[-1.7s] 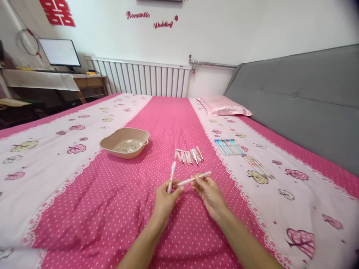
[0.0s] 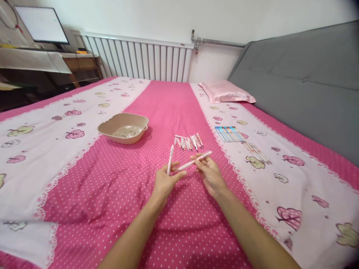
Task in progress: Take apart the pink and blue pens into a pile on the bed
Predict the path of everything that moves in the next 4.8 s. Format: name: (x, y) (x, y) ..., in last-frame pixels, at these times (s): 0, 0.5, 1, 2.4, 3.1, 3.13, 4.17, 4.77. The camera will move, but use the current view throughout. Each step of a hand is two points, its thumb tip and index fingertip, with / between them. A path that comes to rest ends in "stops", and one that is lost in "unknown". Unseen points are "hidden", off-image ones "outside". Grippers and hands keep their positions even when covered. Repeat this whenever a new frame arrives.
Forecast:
pale pink pen: (194, 161) (195, 161) (195, 161) (193, 162) (189, 161) (189, 161) (188, 162) (199, 150)
pale pink pen: (170, 161) (176, 161) (173, 161) (170, 160) (170, 159) (170, 159) (177, 164) (170, 161)
left hand: (188, 171)/(182, 167) (181, 165)/(185, 177) (185, 168)/(182, 174) (186, 171)/(182, 168) (180, 164)/(181, 172) (180, 164)/(181, 173) (185, 167)/(189, 178) (175, 167)/(177, 166)
right hand: (195, 160)/(197, 155) (196, 160)/(197, 155) (195, 160)/(197, 156) (195, 160)/(197, 157) (198, 162)/(199, 161) (196, 162)/(197, 162) (187, 162)/(184, 167) unknown

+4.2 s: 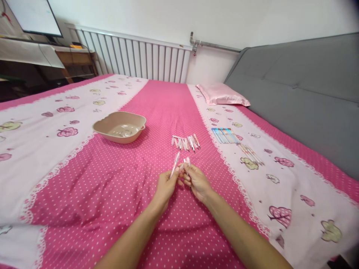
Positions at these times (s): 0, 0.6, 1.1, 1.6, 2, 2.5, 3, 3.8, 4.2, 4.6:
pale pink pen: (186, 163) (196, 151) (203, 143) stops
pale pink pen: (175, 164) (168, 162) (176, 162) (189, 166) (193, 166) (194, 164) stops
left hand: (183, 167)/(187, 178) (173, 168)/(175, 166) (179, 170)/(181, 167) (182, 176)/(180, 176) (188, 177)/(187, 180) (184, 170)/(183, 171) (181, 169)/(181, 177) (178, 166)/(179, 178) (184, 173)/(180, 169) (180, 168)/(178, 170)

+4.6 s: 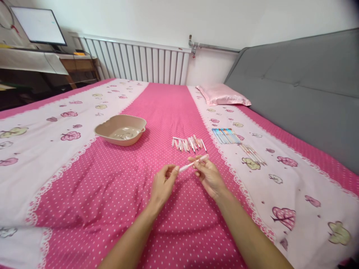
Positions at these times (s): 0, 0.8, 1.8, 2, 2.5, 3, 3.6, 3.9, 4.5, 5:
pale pink pen: (192, 164) (189, 165) (187, 165) (203, 158) (178, 167) (206, 141) hidden hidden hidden hidden
bunch of pink patterned pens: (252, 154) (252, 154) (252, 154) (252, 154) (252, 154) (252, 154) (252, 154) (251, 146) (236, 142) (162, 166)
left hand: (179, 169)/(178, 171) (182, 172)/(178, 168) (180, 169)/(180, 174) (178, 169)/(178, 176) (174, 168)/(175, 164) (172, 166)/(171, 160) (176, 168)/(171, 161) (177, 168)/(172, 162) (180, 167)/(175, 163) (172, 165)/(172, 170)
right hand: (194, 163)/(197, 158) (192, 163)/(195, 160) (187, 166)/(189, 167) (205, 155)/(204, 157) (176, 158)/(174, 165) (202, 139)/(201, 141) (221, 143)/(223, 142) (248, 151)/(258, 150) (229, 150)/(231, 151) (165, 182)/(164, 166)

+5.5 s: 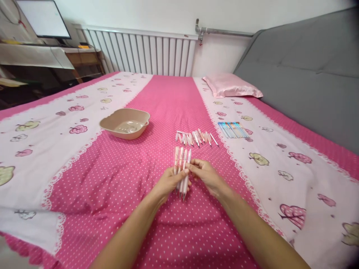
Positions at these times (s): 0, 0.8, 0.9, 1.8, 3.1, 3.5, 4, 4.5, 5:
bunch of pink patterned pens: (182, 170) (172, 159) (174, 159) (171, 157) (166, 156) (166, 154) (164, 154) (162, 154) (158, 155)
pink and white pen: (187, 170) (196, 156) (197, 157) (198, 155) (195, 156) stops
left hand: (190, 170)/(190, 175) (186, 168)/(180, 168) (186, 167)/(180, 170) (184, 162)/(182, 167) (180, 160)/(179, 170) (182, 163)/(178, 163) (182, 165)/(177, 158) (177, 159)/(175, 167) (172, 157)/(173, 167)
right hand: (186, 164)/(186, 168) (197, 153)/(196, 153) (195, 155)/(196, 155) (196, 155)/(200, 150) (194, 156)/(197, 153) (194, 155)/(197, 153) (194, 155)/(197, 153) (193, 156)/(196, 154) (203, 152)/(204, 150)

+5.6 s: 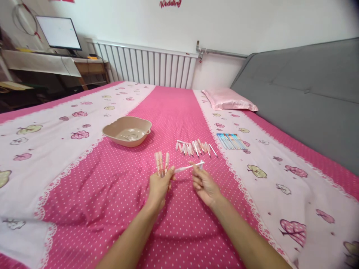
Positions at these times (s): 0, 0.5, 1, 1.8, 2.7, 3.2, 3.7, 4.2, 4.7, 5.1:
bunch of pink patterned pens: (162, 164) (160, 167) (158, 164) (175, 174) (171, 169) (174, 170) (173, 172) (176, 174) (176, 171) (177, 170)
pink and white pen: (190, 167) (182, 168) (196, 147) hidden hidden hidden hidden hidden hidden hidden
pink patterned pen: hidden hidden hidden (180, 169) (189, 164) (187, 167) (188, 170) (188, 173) (189, 171) (188, 168)
left hand: (175, 168)/(174, 178) (176, 168)/(172, 172) (171, 166)/(168, 171) (184, 177)/(186, 179) (187, 178)/(183, 179) (191, 183)/(184, 181) (189, 182)/(185, 185) (186, 176)/(192, 181) (190, 178)/(189, 187) (189, 176)/(191, 186)
right hand: (194, 165)/(196, 168) (181, 162)/(180, 165) (195, 144)/(196, 143) (179, 170)/(178, 177) (183, 169)/(185, 170) (183, 170)/(187, 171) (183, 175)/(185, 174) (188, 169)/(187, 165) (187, 170)/(189, 170) (188, 168)/(188, 168)

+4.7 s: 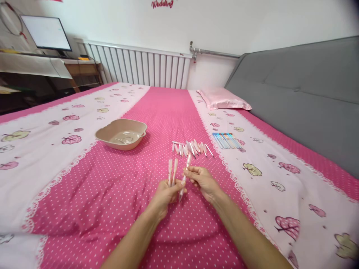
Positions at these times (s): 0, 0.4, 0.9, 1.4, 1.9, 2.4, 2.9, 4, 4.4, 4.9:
bunch of pink patterned pens: (172, 174) (173, 173) (174, 172) (173, 174) (175, 174) (177, 176) (163, 173) (160, 168) (158, 168) (156, 169)
pink patterned pen: (186, 173) (184, 171) (187, 173) (189, 172) (185, 180) (209, 164) (182, 179) (202, 155) (206, 150) (201, 152)
left hand: (187, 181)/(186, 189) (186, 179)/(188, 189) (183, 178)/(187, 187) (187, 181)/(185, 190) (185, 180)/(189, 189) (186, 181)/(187, 193) (180, 174)/(179, 183) (170, 170)/(171, 171) (168, 170)/(171, 172) (165, 171)/(168, 171)
right hand: (184, 173)/(186, 172) (185, 170)/(185, 170) (187, 170)/(185, 165) (186, 171)/(187, 170) (199, 165)/(200, 165) (204, 158)/(203, 162) (176, 176)/(172, 180) unknown

